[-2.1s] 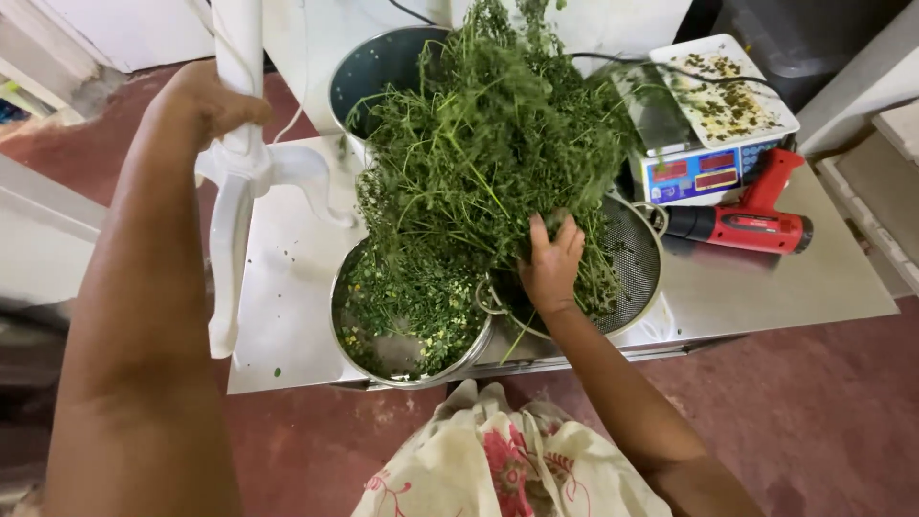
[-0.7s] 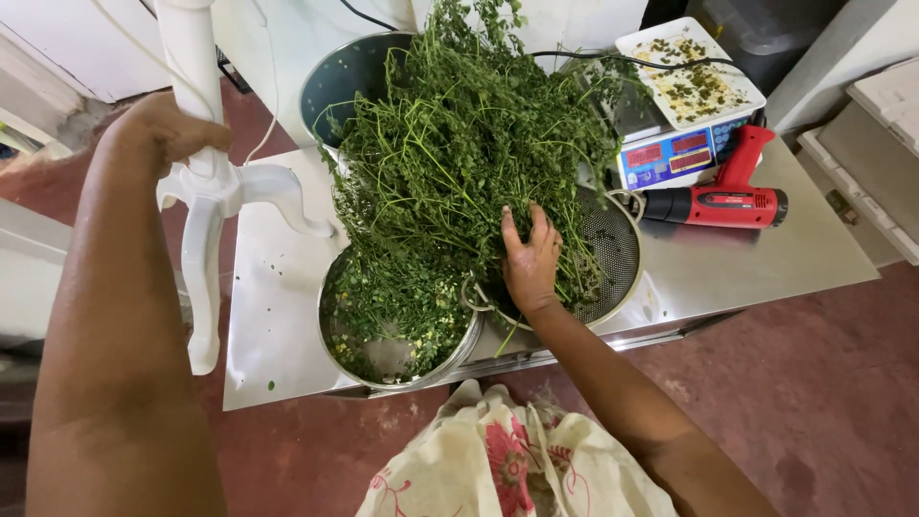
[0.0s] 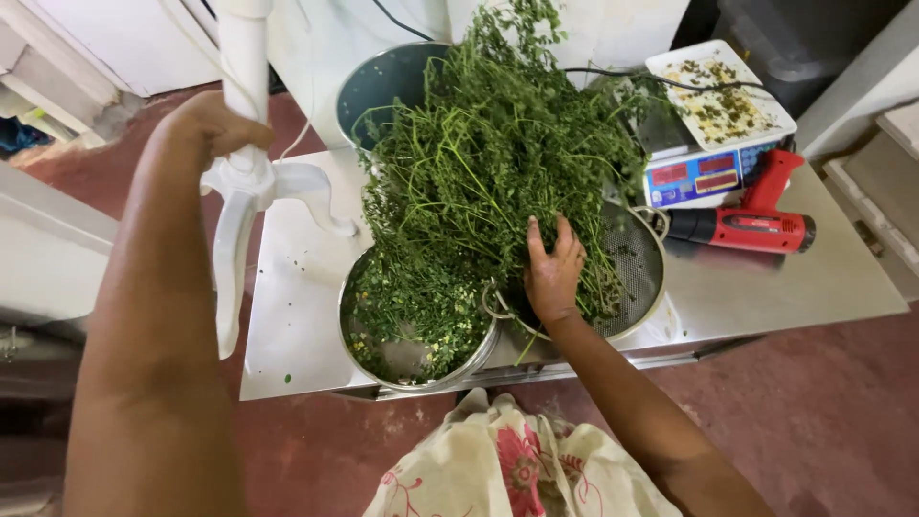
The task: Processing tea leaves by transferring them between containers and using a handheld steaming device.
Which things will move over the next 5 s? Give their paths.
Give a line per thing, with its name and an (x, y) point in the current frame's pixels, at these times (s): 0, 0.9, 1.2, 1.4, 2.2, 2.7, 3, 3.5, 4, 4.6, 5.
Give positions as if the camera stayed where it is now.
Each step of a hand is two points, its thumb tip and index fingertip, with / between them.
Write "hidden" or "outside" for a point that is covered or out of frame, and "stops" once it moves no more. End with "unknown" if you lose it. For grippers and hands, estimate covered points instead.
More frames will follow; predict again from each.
white and blue pedestal fan: (244, 69) (269, 48) (251, 59) (276, 56) (319, 25) (340, 11) (318, 25) (332, 58) (351, 96) (371, 112) (339, 83)
bunch of leafy green stems: (498, 158) (498, 158) (498, 158) (498, 158) (498, 158) (498, 158) (498, 158) (498, 158) (498, 158) (503, 180) (530, 177)
left hand: (259, 145)/(257, 147) (278, 155)/(263, 129) (249, 145)/(231, 112) (249, 137)/(234, 107) (280, 122)/(265, 81) (286, 122)/(257, 68) (254, 114)/(237, 62) (276, 125)/(276, 82) (295, 146)/(302, 105) (319, 158)/(326, 119) (297, 144)/(300, 103)
right hand: (536, 258)/(531, 219) (529, 264)/(533, 219) (534, 260)/(533, 220) (532, 259)/(533, 218) (517, 269)/(530, 226) (520, 270)/(528, 228) (513, 266)/(520, 228) (497, 246)/(510, 235) (503, 252)/(512, 231) (504, 249)/(538, 217) (539, 238)/(603, 220)

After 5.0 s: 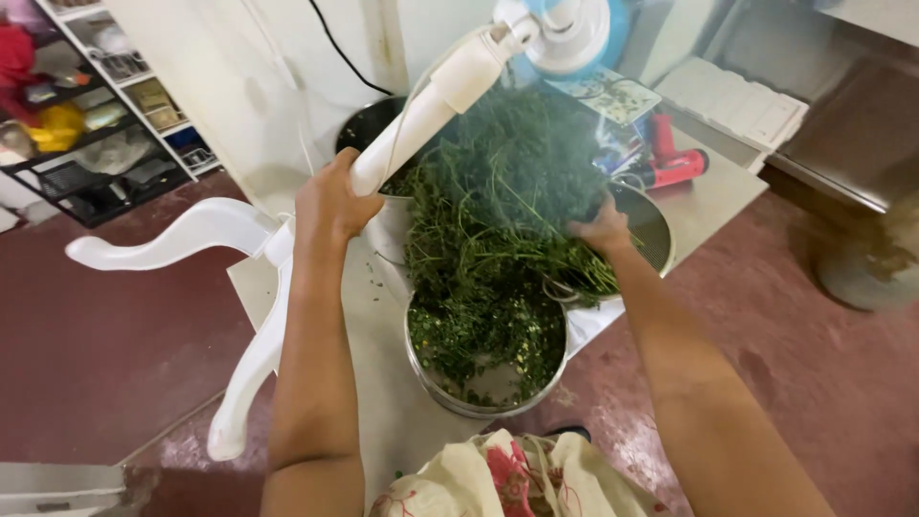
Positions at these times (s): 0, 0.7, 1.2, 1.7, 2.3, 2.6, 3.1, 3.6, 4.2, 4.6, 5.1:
white and blue pedestal fan: (412, 128) (341, 79) (343, 63) (351, 75) (366, 96) (359, 88) (354, 103) (346, 96) (319, 82) (315, 86) (297, 86)
bunch of leafy green stems: (510, 187) (537, 153) (563, 129) (506, 189) (512, 181) (511, 185) (505, 186) (541, 166) (531, 162) (504, 173) (497, 174)
left hand: (380, 199)/(363, 161) (325, 166)/(300, 124) (323, 154)/(304, 118) (332, 159)/(311, 126) (329, 175)/(313, 143) (330, 178)/(312, 144) (324, 179)/(307, 147) (320, 177)/(302, 143) (309, 169)/(284, 134) (299, 171)/(272, 133) (288, 172)/(260, 139)
right hand: (567, 222)/(606, 189) (620, 171)/(628, 160) (641, 126)/(665, 117) (549, 249)/(561, 228) (587, 206)/(615, 174) (566, 223)/(591, 203) (560, 219)/(583, 215) (599, 205)/(622, 187) (573, 229)/(588, 193) (564, 245)/(573, 219) (567, 226)/(587, 147)

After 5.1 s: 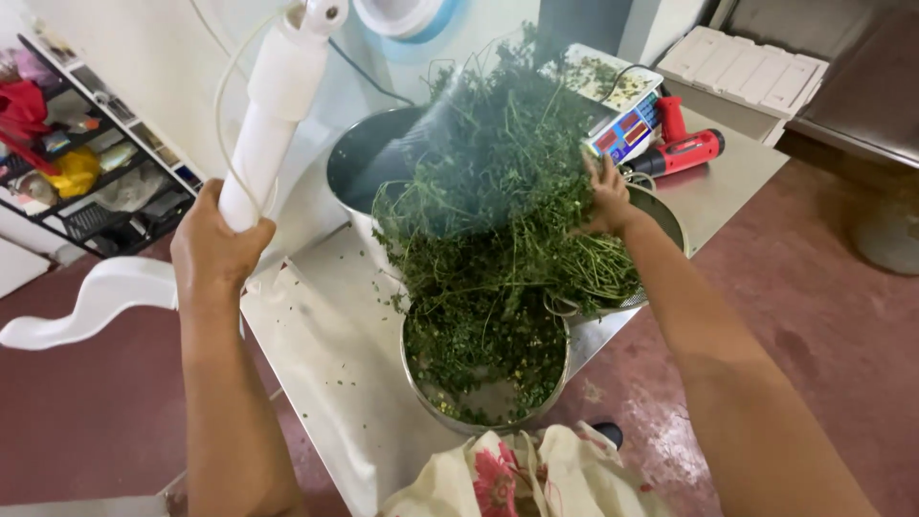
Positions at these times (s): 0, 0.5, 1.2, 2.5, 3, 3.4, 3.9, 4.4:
white and blue pedestal fan: (269, 136) (282, 140) (294, 147) (271, 145) (280, 151) (304, 178) (294, 195) (307, 193)
bunch of leafy green stems: (495, 187) (495, 180) (526, 147) (566, 131) (511, 181) (518, 189) (505, 192) (513, 198)
left hand: (268, 225)/(238, 194) (277, 228)/(246, 199) (299, 228)/(274, 191) (279, 230)/(251, 195) (291, 232)/(250, 191) (293, 253)/(271, 221) (288, 268)/(267, 238) (294, 269)/(274, 238)
right hand: (572, 236)/(584, 152) (565, 232)/(581, 178) (597, 156)/(585, 153) (592, 177)/(620, 179) (559, 276)/(557, 222) (586, 229)/(577, 202) (520, 204)/(558, 158) (589, 191)/(599, 171)

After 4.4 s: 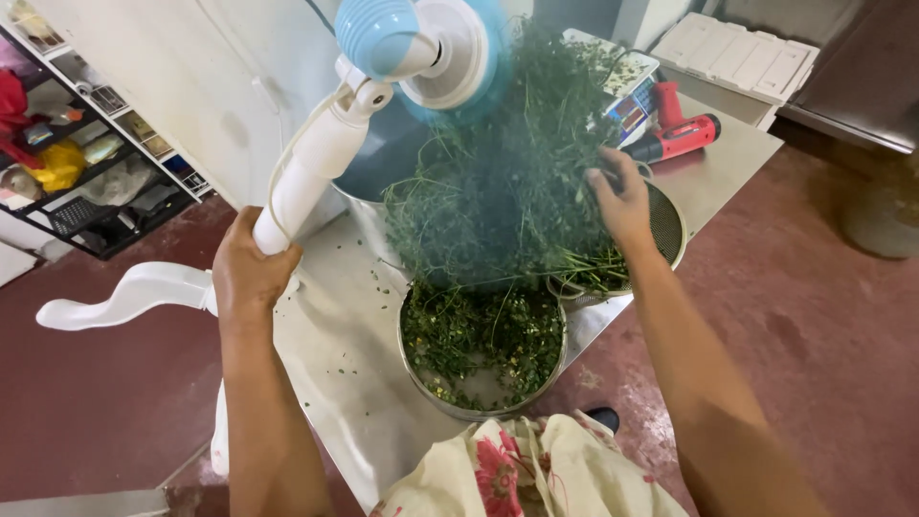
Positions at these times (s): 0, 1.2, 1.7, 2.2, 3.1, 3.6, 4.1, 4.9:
white and blue pedestal fan: (306, 175) (329, 193) (355, 202) (385, 234) (385, 210) (397, 219) (369, 220) (374, 225)
bunch of leafy green stems: (514, 180) (511, 191) (504, 197) (503, 215) (497, 212) (506, 226) (501, 214) (503, 219)
left hand: (295, 253)/(273, 222) (308, 269)/(288, 239) (318, 273)/(299, 248) (333, 282)/(321, 270) (347, 267)/(327, 246) (348, 274)/(333, 253) (326, 277)/(307, 260) (329, 280)/(311, 262)
right hand: (591, 171)/(600, 151) (573, 236)/(595, 200) (574, 232)/(599, 198) (576, 232)/(599, 197) (539, 233)/(585, 195) (547, 233)/(588, 203) stops

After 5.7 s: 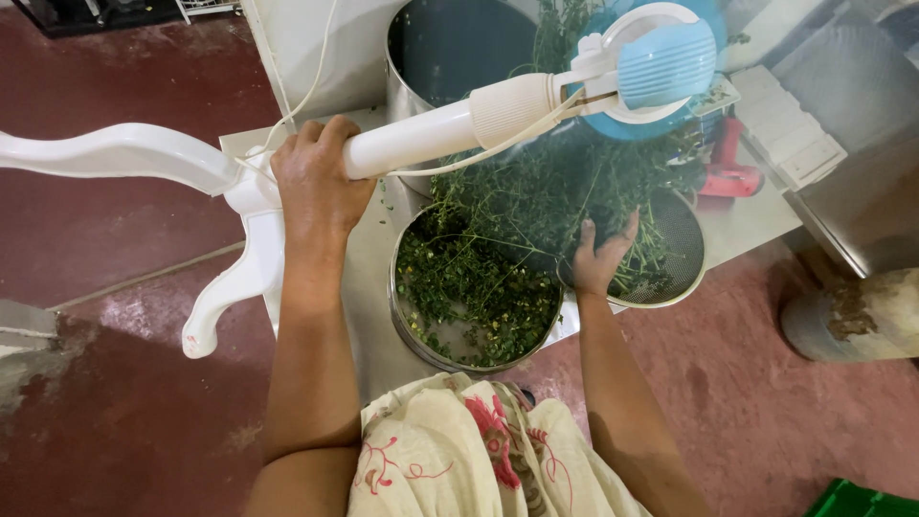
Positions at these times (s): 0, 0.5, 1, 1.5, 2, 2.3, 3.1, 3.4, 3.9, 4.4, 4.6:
white and blue pedestal fan: (441, 131) (441, 132) (442, 133) (441, 133) (467, 122) (495, 112) (520, 101) (532, 114) (542, 131) (519, 129) (526, 113)
left hand: (365, 170)/(357, 140) (365, 170)/(357, 141) (365, 171)/(358, 142) (367, 170)/(360, 137) (391, 161)/(380, 131) (415, 152)/(404, 117) (455, 165)/(426, 112) (456, 170)/(432, 113) (455, 198)/(405, 112) (433, 309)/(446, 294) (445, 284)/(456, 257)
right hand: (587, 219)/(640, 210) (586, 219)/(638, 208) (587, 219)/(645, 209) (610, 213)/(620, 208) (555, 240)/(579, 232) (401, 224)/(418, 176) (414, 208)/(437, 166) (388, 214)/(408, 174) (342, 191)/(363, 153) (328, 187)/(352, 154) (343, 180)/(364, 152)

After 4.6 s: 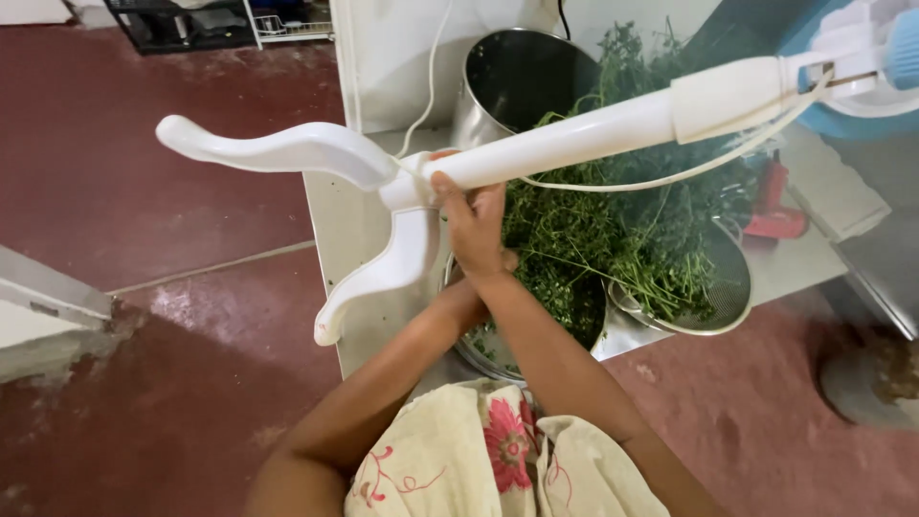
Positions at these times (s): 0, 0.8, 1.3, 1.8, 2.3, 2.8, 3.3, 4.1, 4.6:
white and blue pedestal fan: (603, 128) (614, 150) (592, 159) (588, 152) (583, 146) (573, 152) (578, 158) stops
left hand: (495, 290)/(506, 266) (574, 235)/(589, 223) (564, 266)/(601, 230) (567, 270)/(607, 227) (578, 266)/(610, 222) (567, 273)/(601, 227) (571, 278)/(601, 229) (552, 294)/(586, 247) (399, 283)/(410, 279)
right hand: (432, 176)/(451, 154) (433, 185)/(451, 162) (428, 193)/(451, 166) (423, 183)/(441, 158) (410, 181)/(432, 156) (405, 190)/(430, 161) (408, 198)/(431, 171) (418, 202)/(437, 179) (437, 196)/(443, 178)

